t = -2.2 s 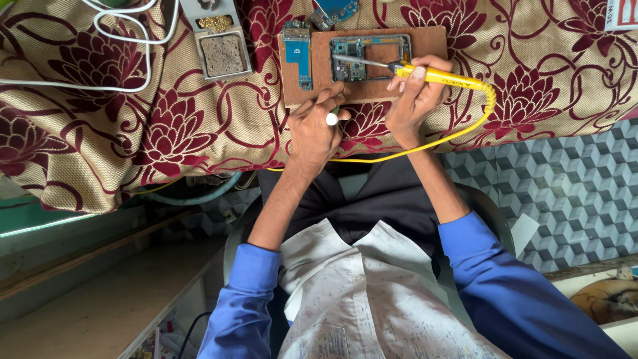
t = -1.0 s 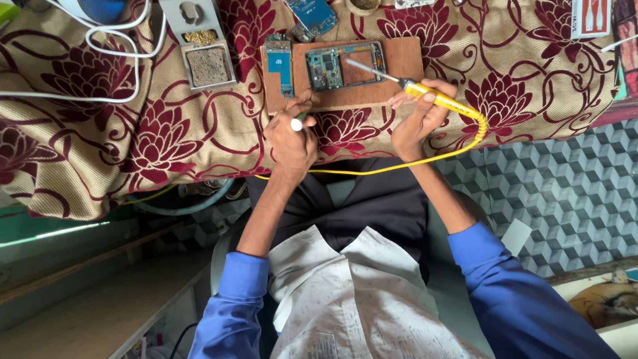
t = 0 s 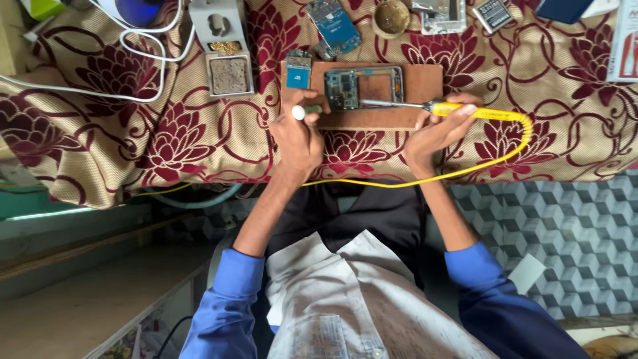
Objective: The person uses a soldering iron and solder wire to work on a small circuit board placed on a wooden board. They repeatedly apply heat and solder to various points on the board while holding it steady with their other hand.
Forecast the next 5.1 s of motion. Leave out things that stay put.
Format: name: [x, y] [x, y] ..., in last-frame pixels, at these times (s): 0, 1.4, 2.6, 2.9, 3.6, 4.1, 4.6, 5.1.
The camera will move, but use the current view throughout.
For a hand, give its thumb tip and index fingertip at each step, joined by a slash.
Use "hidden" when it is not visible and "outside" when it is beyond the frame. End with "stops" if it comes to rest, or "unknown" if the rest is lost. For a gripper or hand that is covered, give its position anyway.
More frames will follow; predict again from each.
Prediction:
yellow soldering iron: [445, 109] [439, 108] [406, 91] [395, 107] [443, 103] [439, 101] [431, 103] [427, 104]
green screwdriver with white cap: [308, 111] [317, 118] [323, 117] [325, 116] [325, 118] [319, 115] stops
left hand: [311, 105]/[309, 89] [322, 111]/[322, 100] [324, 118]/[329, 103] [324, 120]/[330, 102] [323, 119]/[328, 102] [319, 116]/[327, 103] [319, 112]/[326, 102] [325, 111]/[327, 106]
right hand: [474, 108]/[452, 99] [468, 100]/[455, 94] [396, 84]/[403, 89] [379, 93]/[390, 106] [459, 104]/[459, 95] [461, 111]/[455, 91] [456, 111]/[445, 95] [439, 111]/[434, 98]

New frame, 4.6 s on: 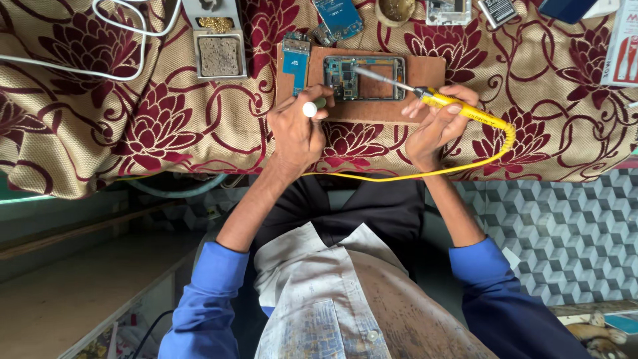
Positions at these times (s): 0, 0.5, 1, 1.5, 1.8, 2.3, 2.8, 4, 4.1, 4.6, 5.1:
yellow soldering iron: [433, 98] [429, 100] [428, 108] [426, 106] [426, 110] [427, 113] [424, 112] [427, 113] [433, 108] [477, 40] [436, 42]
left hand: [317, 102]/[325, 92] [325, 101]/[326, 96] [320, 99]/[321, 91] [321, 101]/[322, 98] [325, 101]/[324, 98] [320, 103]/[318, 105] [322, 103]/[319, 102] [322, 103]/[322, 100] [323, 102]/[323, 100] [322, 104]/[325, 98] [323, 108]/[329, 96]
right hand: [458, 109]/[447, 91] [441, 107]/[435, 93] [436, 122]/[440, 103] [434, 118]/[435, 101] [439, 124]/[436, 105] [445, 124]/[437, 107] [441, 123]/[434, 107] [442, 122]/[441, 108] [446, 118]/[450, 105] [476, 49]/[485, 37] [435, 49]/[441, 40]

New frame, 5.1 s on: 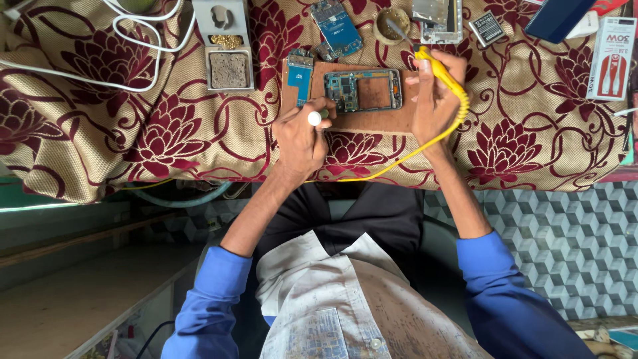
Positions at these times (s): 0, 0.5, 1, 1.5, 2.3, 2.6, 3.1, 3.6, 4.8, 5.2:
yellow soldering iron: [427, 58] [422, 56] [433, 115] [421, 127] [420, 129] [428, 127] [424, 128] [421, 127] [426, 124] [425, 121]
right hand: [426, 65]/[431, 56] [422, 62]/[426, 53] [471, 119]/[451, 106] [446, 131]/[432, 121] [447, 131]/[435, 126] [456, 129]/[441, 123] [454, 126]/[439, 124] [452, 126]/[438, 123] [455, 128]/[440, 120] [443, 138]/[435, 125]

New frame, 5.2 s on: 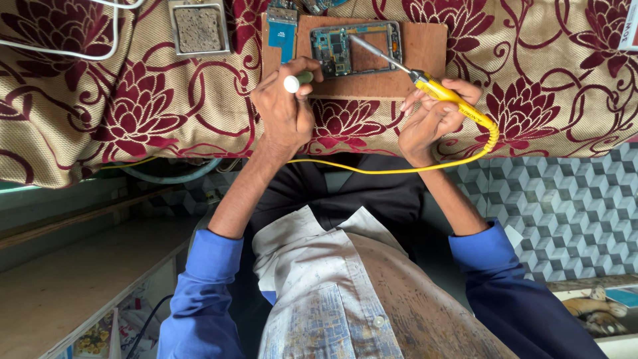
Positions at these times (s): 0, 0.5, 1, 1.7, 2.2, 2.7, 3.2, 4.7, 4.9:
yellow soldering iron: [430, 87] [428, 95] [449, 98] [447, 94] [443, 88] [444, 80] [453, 52] outside outside
right hand: [450, 106]/[441, 91] [438, 118]/[448, 93] [457, 122]/[464, 99] [463, 115]/[460, 90] [459, 103]/[456, 82] [467, 93]/[457, 77] [486, 48]/[467, 47] outside outside

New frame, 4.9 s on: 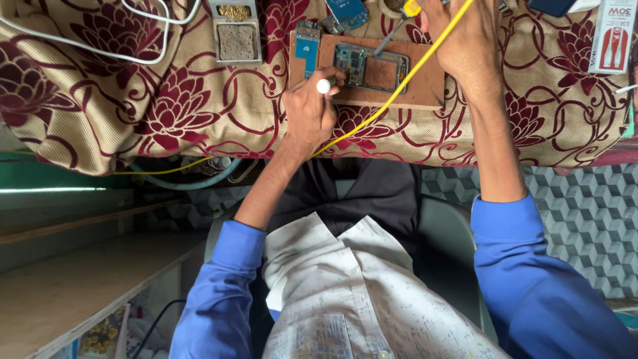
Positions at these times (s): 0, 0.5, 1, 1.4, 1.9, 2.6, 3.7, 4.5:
yellow soldering iron: [412, 8] [411, 9] [415, 16] [410, 9] [482, 91] [439, 96] [420, 69] [397, 61]
green screwdriver with white cap: [329, 83] [326, 82] [327, 88] [328, 86] [325, 90] [326, 96] stops
right hand: outside/[429, 5] [417, 2]/outside [412, 7]/[423, 10] [414, 2]/[430, 0] [531, 85]/[495, 89] [470, 91]/[454, 92] [436, 74]/[428, 64] [408, 64]/[403, 55]

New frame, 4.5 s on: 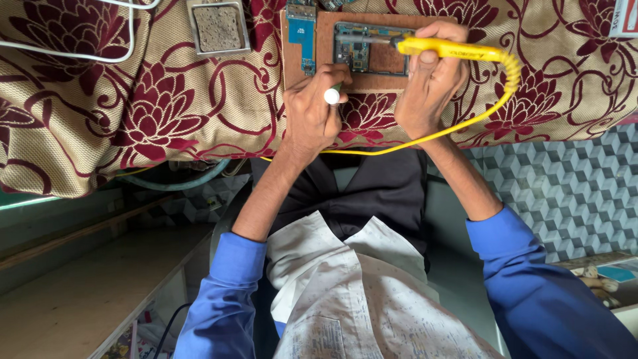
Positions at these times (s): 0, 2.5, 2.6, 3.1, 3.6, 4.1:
yellow soldering iron: [416, 46] hidden outside outside [421, 53] [442, 60]
green screwdriver with white cap: [336, 91] [317, 96] [305, 91] [292, 77] [272, 67] [293, 66]
phone frame with circuit board: [373, 50] hidden [357, 37] outside [379, 32] [377, 43]
left hand: [338, 86]/[342, 80] [326, 82]/[328, 79] [312, 74]/[314, 70] [297, 76]/[307, 67] [275, 67]/[287, 54] [297, 66]/[305, 59]

